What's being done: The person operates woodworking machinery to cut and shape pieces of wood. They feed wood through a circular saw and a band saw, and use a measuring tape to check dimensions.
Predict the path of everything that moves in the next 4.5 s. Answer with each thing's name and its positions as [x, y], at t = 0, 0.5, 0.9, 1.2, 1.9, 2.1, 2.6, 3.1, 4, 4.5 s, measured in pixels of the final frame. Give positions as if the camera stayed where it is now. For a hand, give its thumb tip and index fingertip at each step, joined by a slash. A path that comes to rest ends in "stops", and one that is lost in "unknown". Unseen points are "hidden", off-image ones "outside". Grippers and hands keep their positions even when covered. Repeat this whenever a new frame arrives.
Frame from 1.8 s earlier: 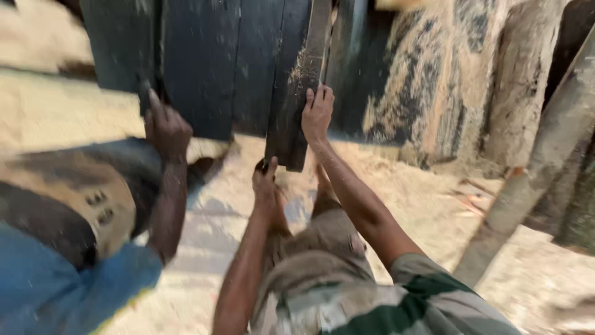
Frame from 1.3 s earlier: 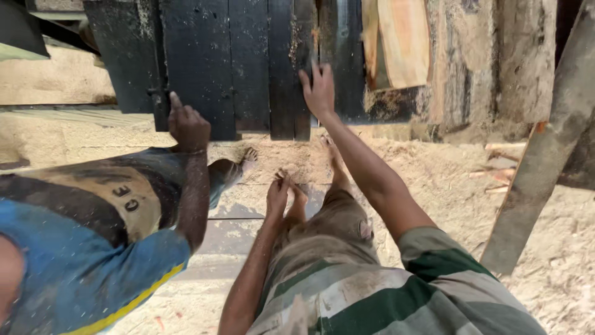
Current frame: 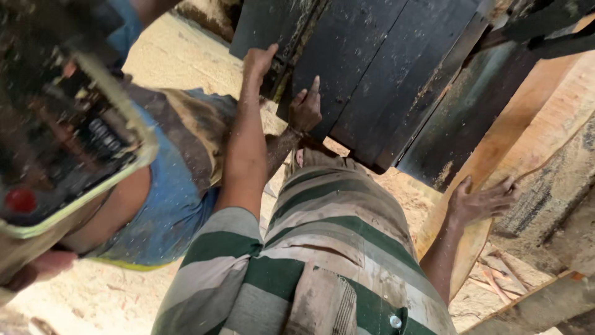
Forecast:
long orange wooden plank: [513, 147] [509, 151] [517, 139] [524, 131] [489, 158] [482, 160] [500, 151] [493, 160] [454, 208] [454, 208]
left hand: [279, 41]/[268, 52] [277, 36]/[276, 49] [280, 34]/[277, 40] [287, 32]/[268, 43] outside outside outside outside [386, 124]/[392, 112] [396, 121]/[396, 115]
right hand: [470, 173]/[514, 179] [471, 175]/[513, 176] [470, 177]/[510, 178] [468, 173]/[510, 173] [442, 188]/[480, 188] [442, 189]/[481, 187] [449, 188]/[493, 187] [447, 192]/[488, 191] [396, 149]/[404, 148] [399, 143]/[408, 141]

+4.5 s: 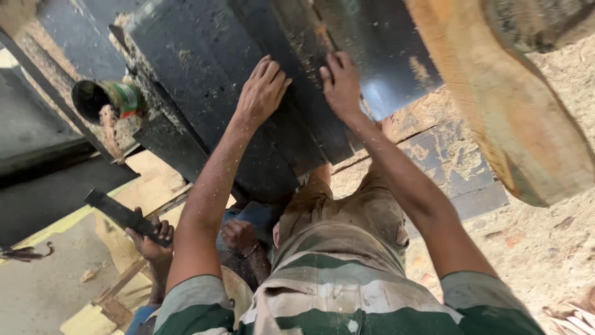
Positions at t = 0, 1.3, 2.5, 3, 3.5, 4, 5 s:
long orange wooden plank: [488, 93] [491, 71] [435, 109] [445, 113] [448, 148] stops
measuring tape strip: hidden hidden hidden [556, 92] [501, 143] [446, 106] [446, 101]
left hand: [290, 80]/[284, 78] [503, 141]/[474, 120] [475, 180]/[412, 176] [478, 188]/[413, 181] [479, 169]/[480, 167] [401, 117]/[398, 115] [396, 112]/[390, 109]
right hand: [323, 69]/[328, 54] [587, 127]/outside [518, 70]/[580, 49] [551, 88]/[539, 92] [526, 120]/[496, 122] [488, 98]/[474, 97] [483, 95]/[477, 93]

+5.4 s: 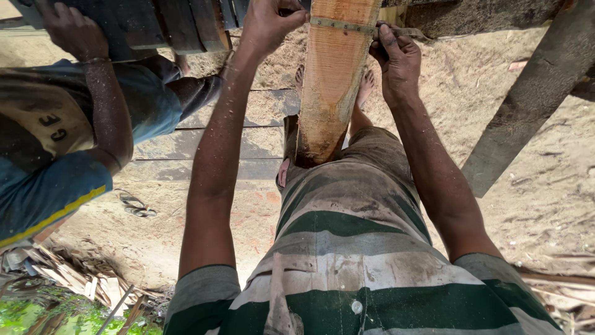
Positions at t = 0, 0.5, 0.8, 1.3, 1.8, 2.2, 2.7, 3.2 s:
long orange wooden plank: [335, 74] outside outside outside outside outside outside [262, 80]
measuring tape strip: [353, 27] [436, 94] hidden hidden hidden hidden hidden hidden
left hand: [304, 16]/[302, 12] [305, 131]/[269, 103] [312, 122]/[243, 105] [306, 116]/[249, 90] [235, 71]/[250, 74] [246, 60]/[251, 52] [246, 58]/[262, 54] [271, 208]/[270, 193]
right hand: [386, 35]/[383, 33] [429, 130]/[447, 146] [319, 88]/[309, 98] [319, 76]/[292, 87] [270, 71]/[276, 74] [297, 53]/[302, 59] [292, 48]/[289, 54] [295, 203]/[295, 193]

